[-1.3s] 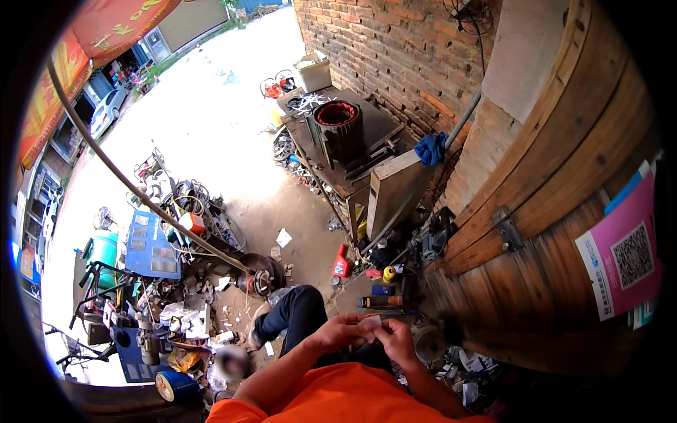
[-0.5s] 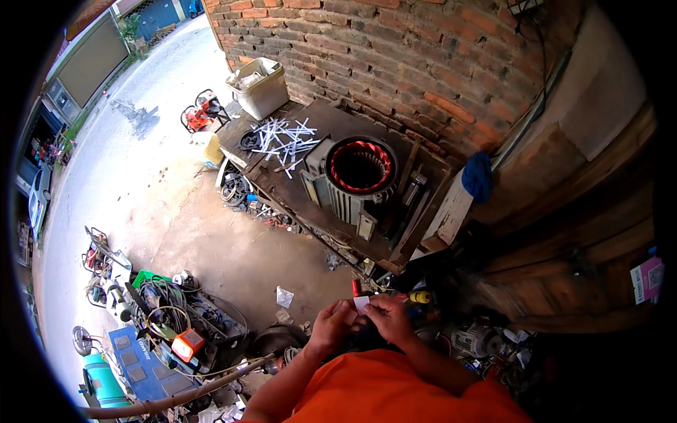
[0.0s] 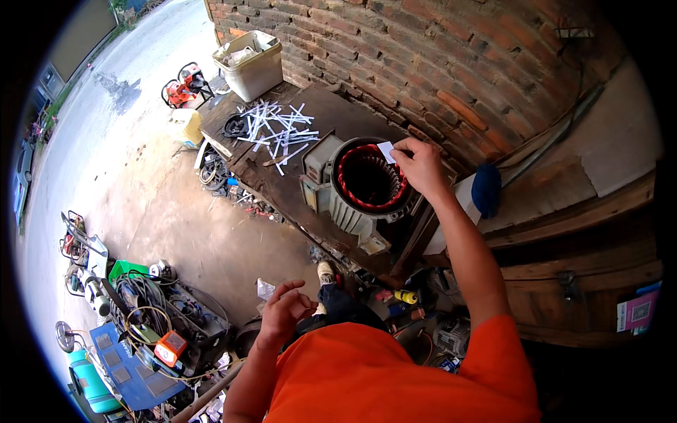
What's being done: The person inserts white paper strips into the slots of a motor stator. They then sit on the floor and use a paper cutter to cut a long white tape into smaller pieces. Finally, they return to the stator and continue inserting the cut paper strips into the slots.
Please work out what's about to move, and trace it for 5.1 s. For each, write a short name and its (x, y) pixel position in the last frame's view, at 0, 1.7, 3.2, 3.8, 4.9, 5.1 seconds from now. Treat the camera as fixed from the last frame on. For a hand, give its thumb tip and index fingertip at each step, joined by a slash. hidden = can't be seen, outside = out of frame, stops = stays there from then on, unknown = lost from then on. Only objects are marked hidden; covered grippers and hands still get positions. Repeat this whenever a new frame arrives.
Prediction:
left hand: (295, 292)/(302, 284) (359, 143)/(356, 137) (363, 146)/(367, 141) (358, 148)/(357, 139) (350, 249)/(359, 247) (347, 252)/(361, 253)
right hand: (394, 151)/(398, 149) (375, 139)/(364, 135) (375, 146)/(369, 144) (380, 150)/(381, 143) (346, 267)/(362, 239) (353, 264)/(361, 242)

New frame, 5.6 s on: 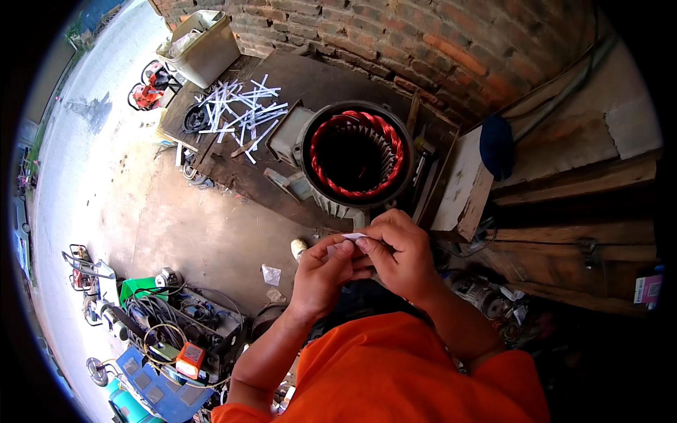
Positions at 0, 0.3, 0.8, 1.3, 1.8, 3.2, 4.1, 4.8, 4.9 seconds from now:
small stack of white paper pieces: (341, 245) (326, 249) hidden hidden hidden hidden hidden hidden hidden
small white paper piece: (354, 237) (394, 129) (371, 111) (364, 109) hidden hidden hidden hidden hidden
left hand: (346, 243)/(359, 234) (336, 242)/(347, 231) (310, 247)/(323, 243) (346, 97)/(346, 89) (349, 108)/(345, 102) (343, 104)/(345, 96) (336, 111)/(336, 113) (339, 116)/(340, 113) (334, 110)/(339, 104)
right hand: (363, 239)/(363, 230) (402, 130)/(403, 127) (381, 113)/(385, 113) (373, 111)/(374, 106) (367, 112)/(365, 105) (376, 100)/(374, 91) (357, 120)/(356, 110) (353, 121)/(354, 114) (362, 118)/(359, 108)

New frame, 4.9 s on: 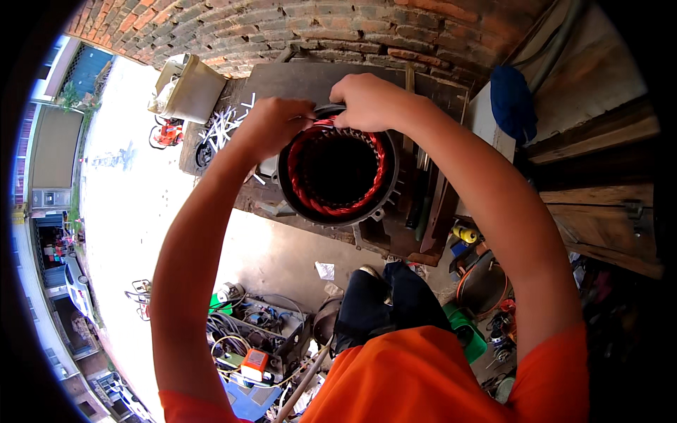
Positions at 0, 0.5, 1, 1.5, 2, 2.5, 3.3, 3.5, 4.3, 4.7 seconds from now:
small stack of white paper pieces: hidden hidden (298, 230) (322, 244) (347, 257) hidden hidden hidden hidden hidden
small white paper piece: hidden hidden hidden hidden hidden (379, 125) (372, 122) (372, 124) (361, 118) (356, 115)
left hand: (309, 121)/(314, 111) (322, 129)/(317, 128) (279, 193)/(305, 191) (334, 269)/(352, 256) (343, 259)/(367, 252) (329, 244)/(351, 245) unknown
right hand: (344, 117)/(340, 106) (342, 122)/(335, 118) (352, 219)/(356, 205) (347, 288)/(346, 253) (361, 258)/(349, 246) (386, 127)/(391, 124) (377, 123)/(378, 123) (375, 123)/(377, 122) (368, 114)/(371, 105) (363, 114)/(364, 101)

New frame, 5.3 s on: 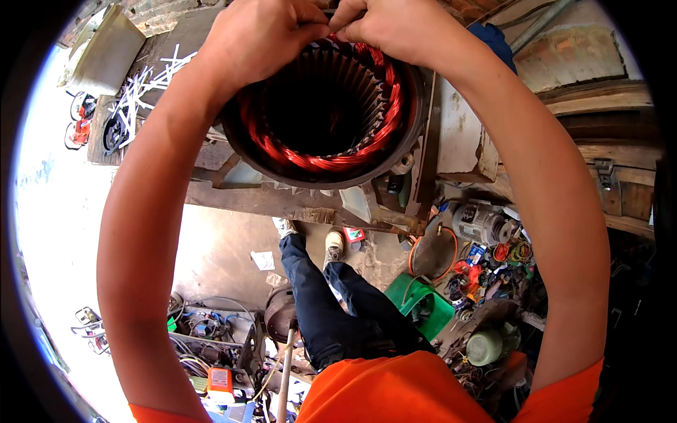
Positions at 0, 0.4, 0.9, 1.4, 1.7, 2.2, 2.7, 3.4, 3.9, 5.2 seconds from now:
small stack of white paper pieces: hidden hidden (272, 211) (297, 124) (314, 79) (339, 22) hidden hidden hidden hidden
small white paper piece: hidden hidden hidden (381, 115) (391, 55) (377, 62) hidden hidden hidden hidden
left hand: (321, 26)/(319, 18) outside (302, 203)/(330, 195) (312, 140)/(351, 147) (271, 21)/(301, 25) (362, 24)/(368, 21) (367, 40)/(363, 36) (362, 34)/(359, 27) (357, 35)/(367, 25) (318, 45)/(334, 44)
right hand: (345, 34)/(338, 23) (373, 2)/outside (300, 257)/(328, 170) (395, 120)/(398, 106) (410, 64)/(411, 58) (387, 70)/(392, 72) (379, 56)/(385, 50) (386, 42)/(382, 36) (384, 42)/(374, 33) (358, 70)/(359, 77)

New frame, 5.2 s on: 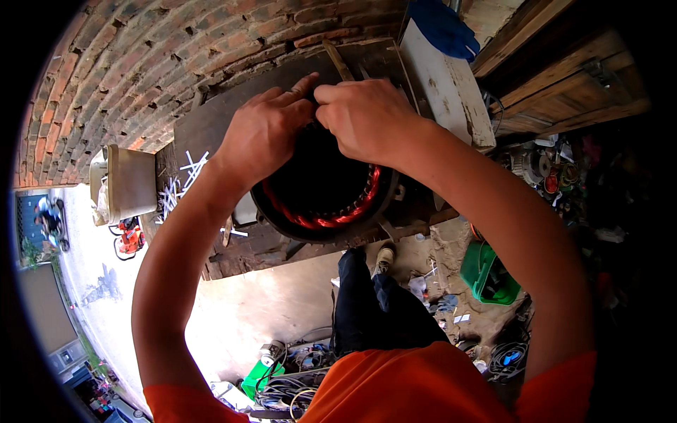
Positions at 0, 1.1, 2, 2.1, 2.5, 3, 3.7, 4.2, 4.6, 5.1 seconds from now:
small white paper piece: hidden (327, 265) (367, 116) (365, 114) (361, 110) hidden hidden hidden hidden hidden
left hand: (294, 119)/(305, 112) (305, 231)/(322, 221) (339, 121)/(342, 102) (339, 120)/(342, 101) (327, 98)/(338, 83) (350, 94)/(349, 87) (335, 99)/(337, 93) (340, 96)/(343, 86) (330, 95)/(332, 86) (314, 73)/(325, 73)
right hand: (333, 122)/(338, 125) (331, 250)/(326, 240) (372, 124)/(380, 127) (372, 124)/(379, 126) (368, 116)/(374, 118) (363, 103)/(372, 93) (353, 102)/(356, 91) (354, 98)/(353, 90) (353, 98)/(352, 89) (370, 121)/(345, 112)

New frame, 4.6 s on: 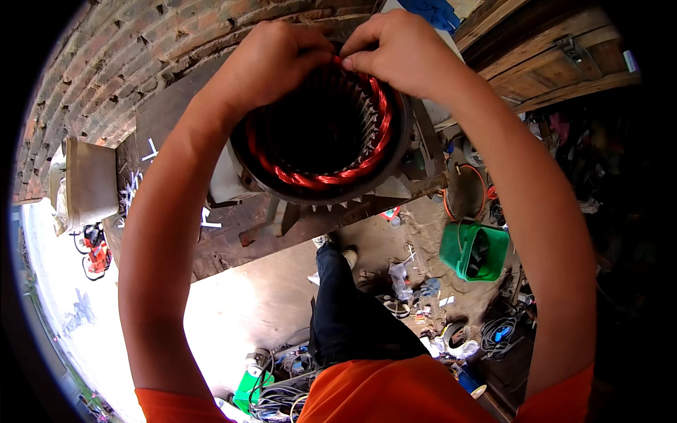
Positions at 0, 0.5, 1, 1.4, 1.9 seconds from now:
left hand: (325, 55)/(326, 48) (309, 31)/(317, 36) (168, 196)/(187, 188) (239, 322)/(250, 318) (293, 318)/(295, 312)
right hand: (352, 57)/(348, 50) (367, 84)/(339, 75) (358, 83)/(315, 76) (344, 91)/(293, 93) (489, 203)/(489, 185)

